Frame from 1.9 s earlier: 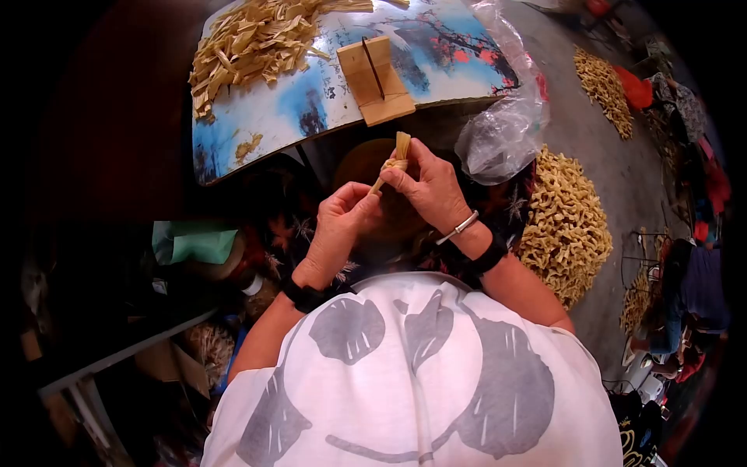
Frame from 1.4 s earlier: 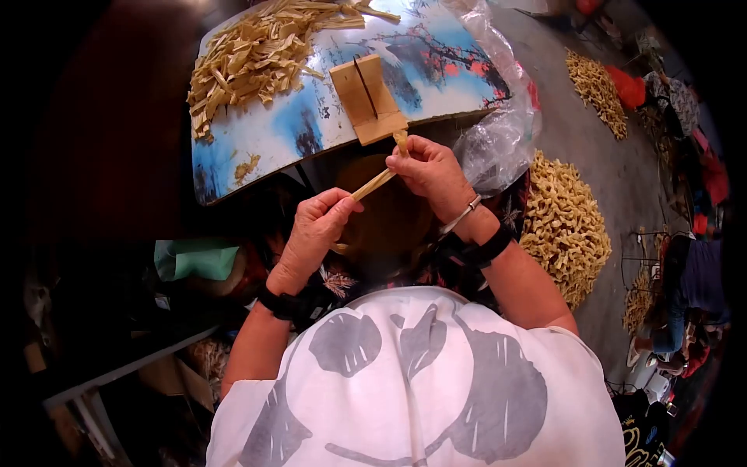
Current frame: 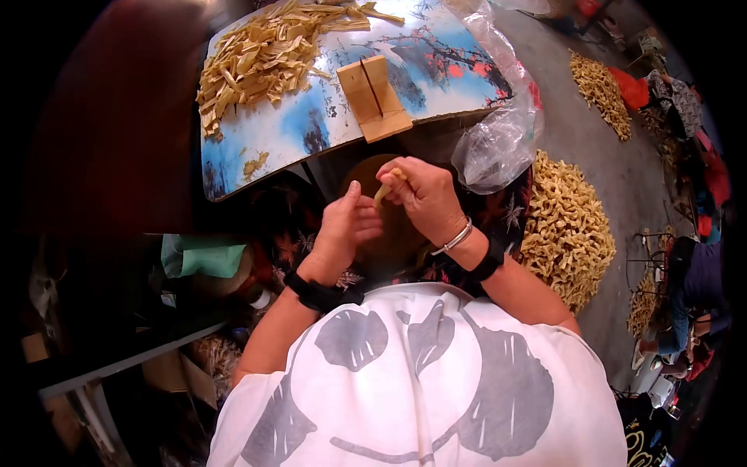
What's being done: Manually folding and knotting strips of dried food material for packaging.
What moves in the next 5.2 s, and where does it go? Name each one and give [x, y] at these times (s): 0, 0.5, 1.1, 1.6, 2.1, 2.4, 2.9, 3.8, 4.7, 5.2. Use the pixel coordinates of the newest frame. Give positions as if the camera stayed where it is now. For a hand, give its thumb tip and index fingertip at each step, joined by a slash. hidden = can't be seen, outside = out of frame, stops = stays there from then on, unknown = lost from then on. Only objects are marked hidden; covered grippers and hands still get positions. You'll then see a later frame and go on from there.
long yellow tofu skin strip: [386, 187] [389, 205] [391, 215] [391, 204] [377, 197] [374, 187] [394, 184] [370, 82] [384, 181] [385, 227]
left hand: [363, 187]/[371, 194] [386, 219]/[391, 212] [376, 204]/[384, 195] [372, 199]/[375, 190] [355, 190]/[353, 180] [375, 197]/[379, 186] [377, 204]/[380, 205] [357, 84]/[358, 88] [354, 189]/[363, 198] [381, 221]/[386, 216]
right hand: [382, 179]/[385, 175] [385, 245]/[380, 237] [391, 201]/[388, 203] [400, 191]/[386, 197] [394, 213]/[399, 214] [385, 201]/[393, 188] [378, 200]/[379, 191] [387, 74]/[391, 72] [379, 185]/[382, 174] [391, 205]/[393, 202]

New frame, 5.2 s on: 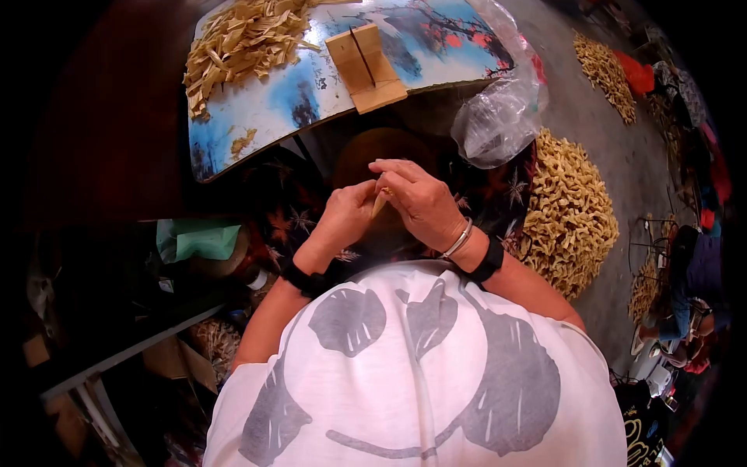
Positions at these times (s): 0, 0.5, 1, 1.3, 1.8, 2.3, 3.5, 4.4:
long yellow tofu skin strip: [379, 202] [383, 190] [384, 176] [375, 174] [361, 158] [389, 159] [331, 77] [384, 193]
left hand: [376, 196]/[381, 191] [370, 181]/[375, 156] [373, 183]/[370, 175] [367, 172]/[368, 174] [372, 169]/[372, 157] [376, 178]/[377, 181] [329, 78]/[342, 79] [375, 193]/[382, 178]
right hand: [384, 178]/[387, 176] [382, 177]/[382, 179] [395, 165]/[379, 173] [382, 174]/[384, 182] [383, 174]/[391, 170] [374, 176]/[377, 175] [390, 81]/[397, 75] [386, 170]/[388, 171]

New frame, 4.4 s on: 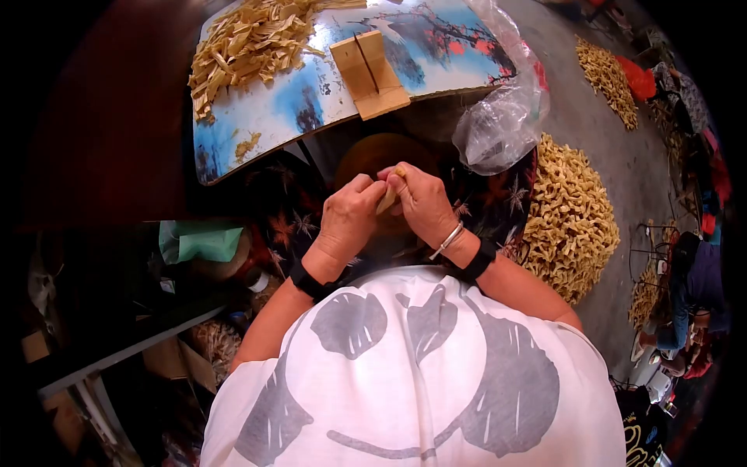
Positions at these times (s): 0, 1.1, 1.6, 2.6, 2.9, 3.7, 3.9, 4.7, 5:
long yellow tofu skin strip: [386, 198] [365, 177] [378, 166] [371, 86] [365, 59] [353, 142] [366, 158] [394, 192] [385, 189]
left hand: [377, 199]/[385, 184] [342, 171]/[341, 168] [382, 190]/[376, 171] [351, 102]/[350, 106] [348, 63]/[351, 71] [363, 146]/[369, 143] [363, 167]/[370, 164] [378, 192]/[392, 178] [370, 183]/[379, 176]
right hand: [388, 176]/[391, 177] [379, 182]/[385, 183] [381, 174]/[389, 166] [386, 69]/[385, 81] [385, 49]/[391, 51] [386, 144]/[386, 145] [370, 164]/[384, 153] [398, 174]/[396, 181] [387, 178]/[385, 184]

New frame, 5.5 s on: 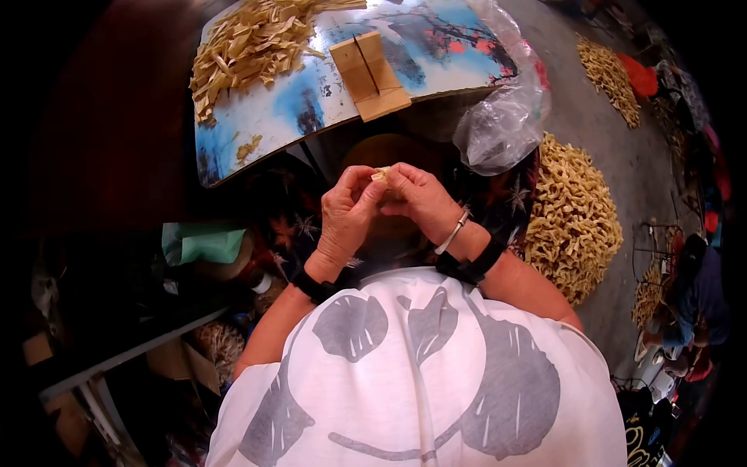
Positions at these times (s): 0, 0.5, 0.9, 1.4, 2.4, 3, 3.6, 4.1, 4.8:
long yellow tofu skin strip: [381, 176] [371, 173] [384, 171] [400, 168] [343, 61] [390, 142] [389, 191] [380, 189] [373, 184]
left hand: [380, 182]/[379, 179] [362, 169]/[364, 159] [385, 188]/[387, 184] [376, 190]/[375, 186] [340, 66]/[344, 70] [377, 156]/[376, 152] [373, 195]/[385, 176] [372, 191]/[385, 171] [355, 176]/[356, 177]
right hand: [390, 168]/[378, 176] [386, 181]/[388, 190] [378, 173]/[382, 180] [380, 184]/[383, 183] [386, 57]/[395, 56] [379, 145]/[382, 142] [391, 171]/[389, 179] [386, 181]/[385, 178] [384, 182]/[387, 181]

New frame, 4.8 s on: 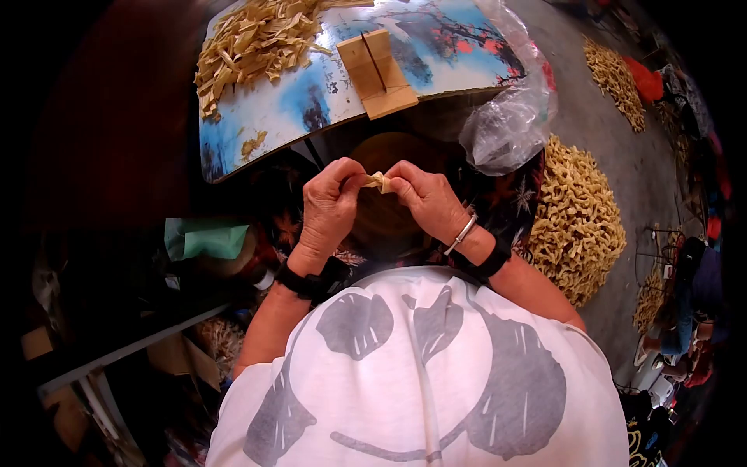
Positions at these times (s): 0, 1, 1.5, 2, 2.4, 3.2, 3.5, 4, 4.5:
long yellow tofu skin strip: [378, 182] [396, 161] [393, 151] [372, 58] [359, 99] [384, 178] [399, 193] [390, 185] [386, 178]
yellow tofu skin knot: hidden hidden hidden [394, 44] [403, 123] hidden hidden hidden hidden
left hand: [360, 174]/[361, 175] [380, 182]/[387, 187] [373, 164]/[378, 168] [357, 57]/[358, 63] [354, 106]/[362, 102] [388, 187]/[389, 182] [378, 194]/[385, 179] [383, 182]/[391, 172] [384, 181]/[385, 182]
right hand: [389, 180]/[393, 180] [383, 179]/[391, 166] [394, 137]/[394, 143] [388, 52]/[394, 50] [407, 119]/[409, 112] [389, 214]/[390, 211] [409, 171]/[405, 177] [394, 186]/[390, 189] [389, 186]/[393, 184]

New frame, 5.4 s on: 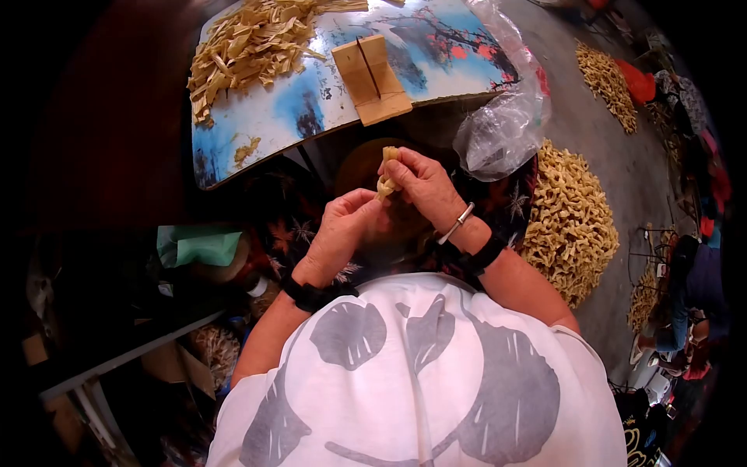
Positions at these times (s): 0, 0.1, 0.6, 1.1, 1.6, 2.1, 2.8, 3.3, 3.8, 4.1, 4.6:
long yellow tofu skin strip: [386, 183] [384, 174] [380, 146] [368, 66] [378, 124] [376, 184] [384, 187] [379, 177] [366, 172] [380, 174] [377, 185]
left hand: [378, 199]/[387, 200] [374, 192]/[381, 201] [369, 160]/[374, 167] [350, 66]/[351, 74] [370, 134]/[375, 127] [381, 198]/[387, 195] [369, 192]/[380, 170] [375, 188]/[373, 186] [369, 180]/[372, 167] [372, 188]/[380, 185] [354, 196]/[361, 201]
right hand: [382, 174]/[383, 174] [373, 184]/[379, 181] [389, 126]/[387, 132] [386, 63]/[392, 62] [394, 135]/[397, 125] [380, 214]/[385, 210] [383, 189]/[384, 189] [383, 177]/[376, 181] [380, 192]/[386, 187] [375, 189]/[386, 176] [383, 171]/[391, 172]

